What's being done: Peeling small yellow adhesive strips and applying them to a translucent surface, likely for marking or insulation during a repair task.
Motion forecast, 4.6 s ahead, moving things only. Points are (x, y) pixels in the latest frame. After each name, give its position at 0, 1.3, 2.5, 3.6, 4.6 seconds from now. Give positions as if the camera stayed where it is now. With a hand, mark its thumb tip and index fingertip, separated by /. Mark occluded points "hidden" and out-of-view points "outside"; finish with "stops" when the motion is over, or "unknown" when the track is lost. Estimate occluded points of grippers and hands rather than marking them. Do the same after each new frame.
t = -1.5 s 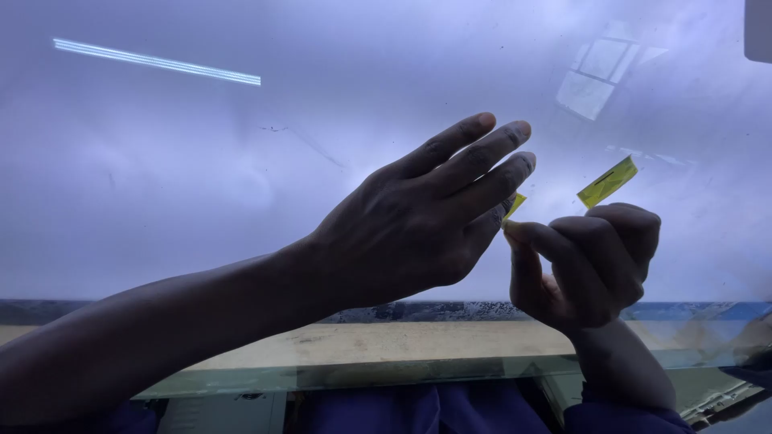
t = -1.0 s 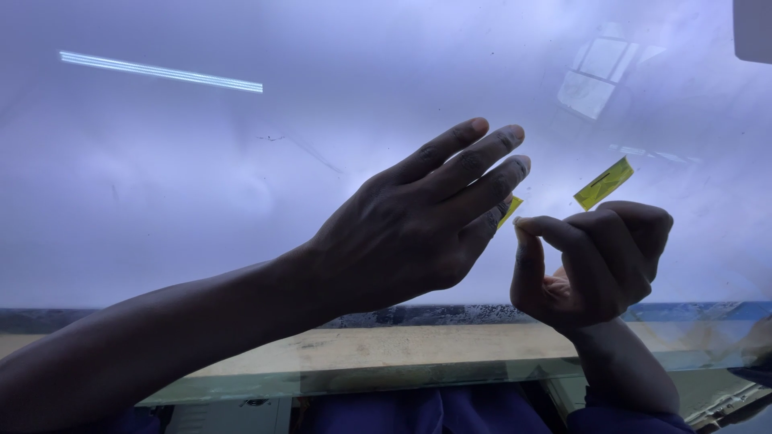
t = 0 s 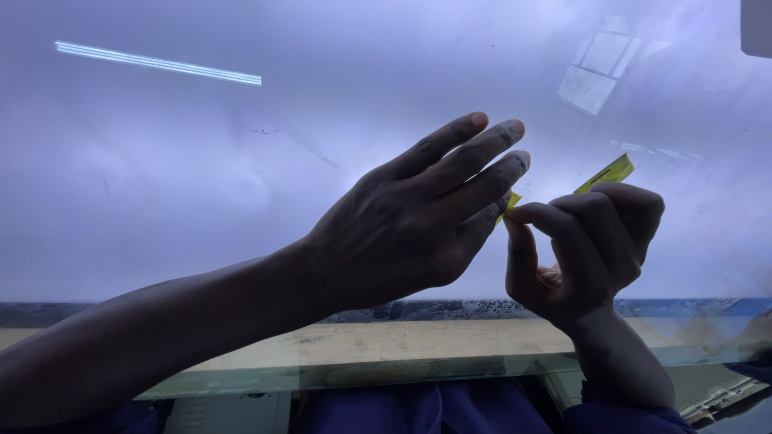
small whitish wad: (507, 213) (522, 211) (518, 206) (517, 201) (531, 202)
right hand: (522, 205)/(522, 218) (544, 206)/(536, 220) (541, 201)/(529, 215) (538, 197)/(531, 212) (552, 200)/(542, 216)

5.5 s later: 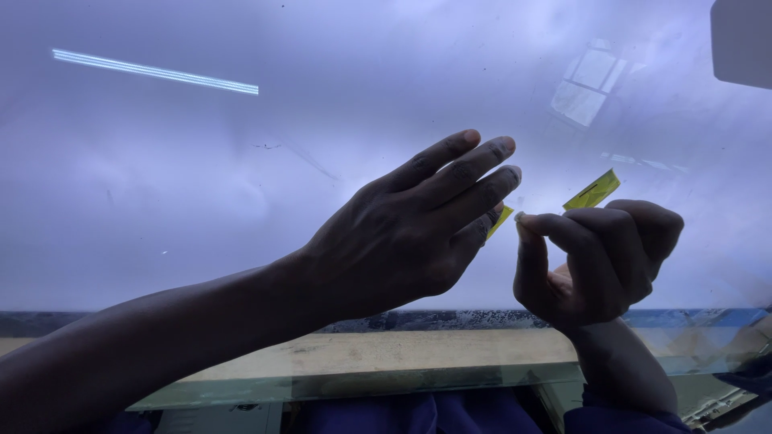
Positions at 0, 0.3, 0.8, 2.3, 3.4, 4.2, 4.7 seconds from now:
small whitish wad: (520, 217) (514, 213) (527, 212) (503, 229) (511, 232) (516, 223) (485, 242)
right hand: (541, 213)/(533, 227) (533, 214)/(530, 224) (548, 212)/(537, 227) (518, 223)/(521, 243) (526, 224)/(523, 246) (533, 216)/(527, 238) (496, 236)/(498, 245)

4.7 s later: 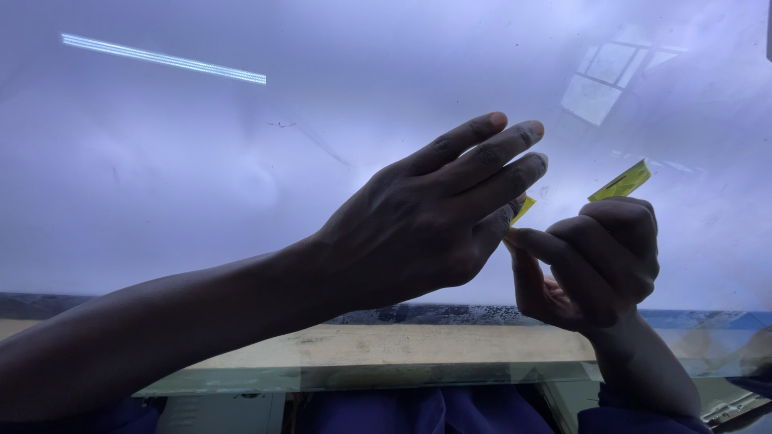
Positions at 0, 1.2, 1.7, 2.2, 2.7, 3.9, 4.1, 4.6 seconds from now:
left hand: (523, 189)/(535, 167) (520, 191)/(536, 166) (518, 189)/(531, 172) (514, 187)/(524, 178) (502, 189)/(501, 191) (501, 186)/(507, 181) stops
right hand: (518, 226)/(520, 236) (519, 235)/(517, 253) (525, 233)/(531, 249) (522, 234)/(510, 238) (514, 242)/(512, 249) (505, 231)/(503, 252) (508, 240)/(503, 253) (512, 226)/(498, 245)

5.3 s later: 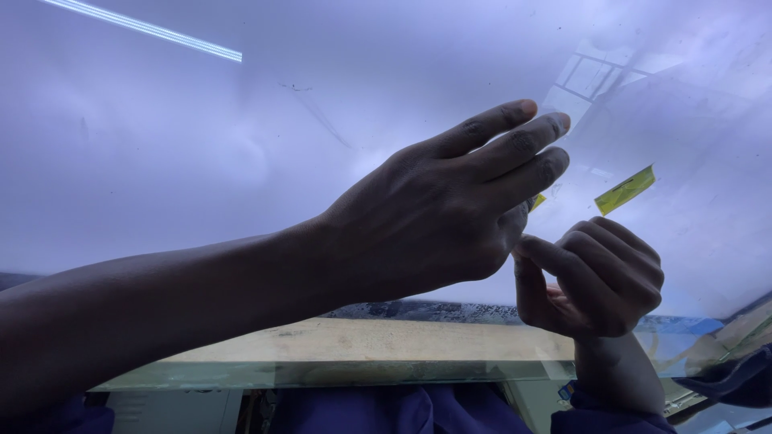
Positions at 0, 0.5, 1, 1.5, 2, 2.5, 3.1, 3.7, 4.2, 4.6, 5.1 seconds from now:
small whitish wad: hidden (525, 230) (524, 226) (525, 230) (529, 227) (525, 223) (527, 222) (543, 219) (574, 214) (558, 208) (567, 210)
left hand: (536, 180)/(538, 178) (536, 178)/(535, 182) (539, 179)/(555, 165) (538, 181)/(544, 181) (546, 187)/(551, 173) (536, 181)/(560, 171) (554, 195)/(568, 174) (563, 207)/(563, 193) (570, 207)/(579, 194) stops
right hand: (530, 236)/(523, 248) (541, 223)/(531, 237) (528, 224)/(527, 232) (533, 224)/(528, 235) (545, 223)/(542, 242) (541, 216)/(533, 229) (540, 213)/(541, 229) (561, 202)/(561, 227) (601, 206)/(593, 232) (569, 195)/(573, 220) (593, 201)/(587, 229)

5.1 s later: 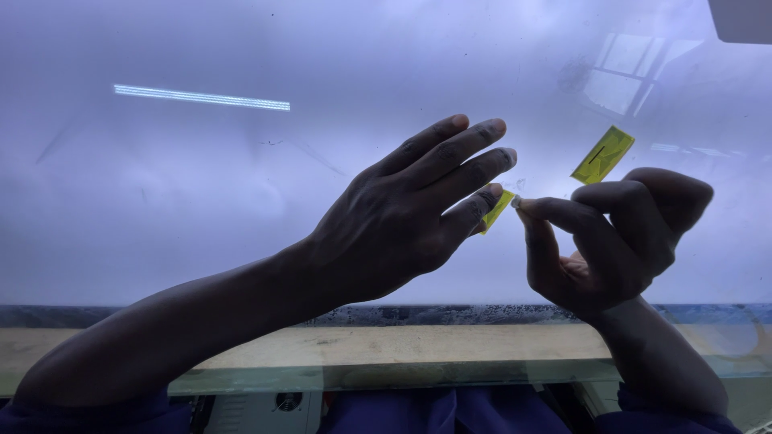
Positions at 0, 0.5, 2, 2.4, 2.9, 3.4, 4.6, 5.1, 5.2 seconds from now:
small whitish wad: (516, 201) (519, 201) (493, 223) (492, 227) (482, 230) (477, 235) (493, 223) (572, 239) (602, 236)
right hand: (537, 190)/(539, 216) (537, 194)/(539, 216) (512, 212)/(513, 231) (513, 221)/(511, 241) (494, 218)/(499, 238) (492, 225)/(486, 239) (507, 214)/(513, 234) (584, 234)/(585, 235) (618, 228)/(618, 239)

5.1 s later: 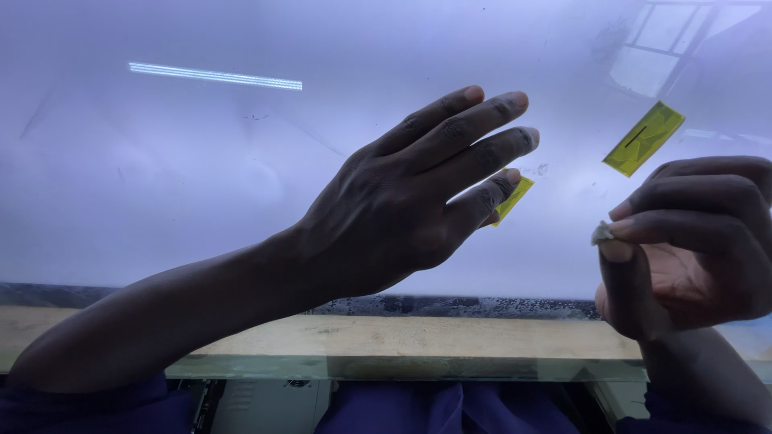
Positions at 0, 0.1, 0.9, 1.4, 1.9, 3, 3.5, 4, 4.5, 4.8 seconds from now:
small whitish wad: (602, 234) (639, 231) (561, 215) (518, 199) (519, 195) hidden hidden hidden hidden hidden
left hand: (514, 182)/(523, 154) (520, 183)/(521, 165) (518, 177)/(523, 163) (485, 185)/(479, 178) (475, 202)/(431, 233) (479, 195)/(435, 238) (479, 191)/(438, 238) (473, 191)/(435, 241) (481, 194)/(436, 236) (487, 192)/(437, 238)
right hand: (618, 229)/(617, 230) (661, 224)/(658, 235) (561, 211)/(576, 207) (524, 190)/(527, 200) (524, 193)/(527, 197) (517, 200)/(532, 200) (532, 186)/(533, 208) (531, 208)/(538, 216) (536, 204)/(544, 209) (532, 203)/(541, 206)

